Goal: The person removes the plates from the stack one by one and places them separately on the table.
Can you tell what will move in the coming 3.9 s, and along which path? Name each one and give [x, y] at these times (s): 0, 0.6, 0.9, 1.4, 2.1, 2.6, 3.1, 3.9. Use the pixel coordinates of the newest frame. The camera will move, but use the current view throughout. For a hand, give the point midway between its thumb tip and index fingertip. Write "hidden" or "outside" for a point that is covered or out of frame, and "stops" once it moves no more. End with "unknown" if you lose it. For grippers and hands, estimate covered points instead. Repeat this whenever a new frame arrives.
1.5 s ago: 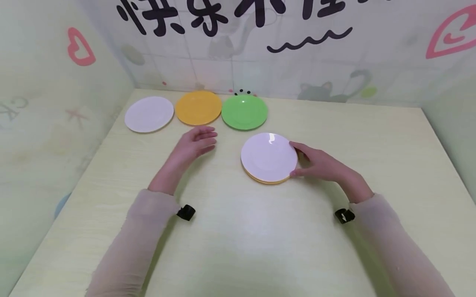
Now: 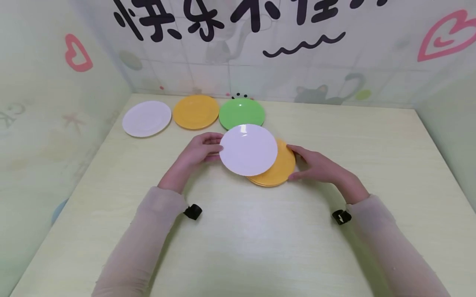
white plate: [248, 149] [204, 147] [195, 151] [192, 154] stops
left hand: [216, 142] [174, 141] [167, 144] [163, 147] [162, 139] [175, 137] [189, 137] [227, 148]

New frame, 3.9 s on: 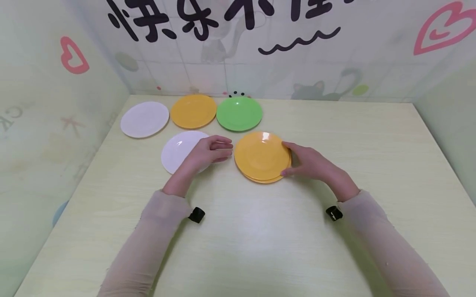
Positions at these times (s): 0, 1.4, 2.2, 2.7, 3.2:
orange plate: hidden [218, 139] [149, 148] hidden hidden
left hand: [224, 147] [186, 135] [115, 149] unknown

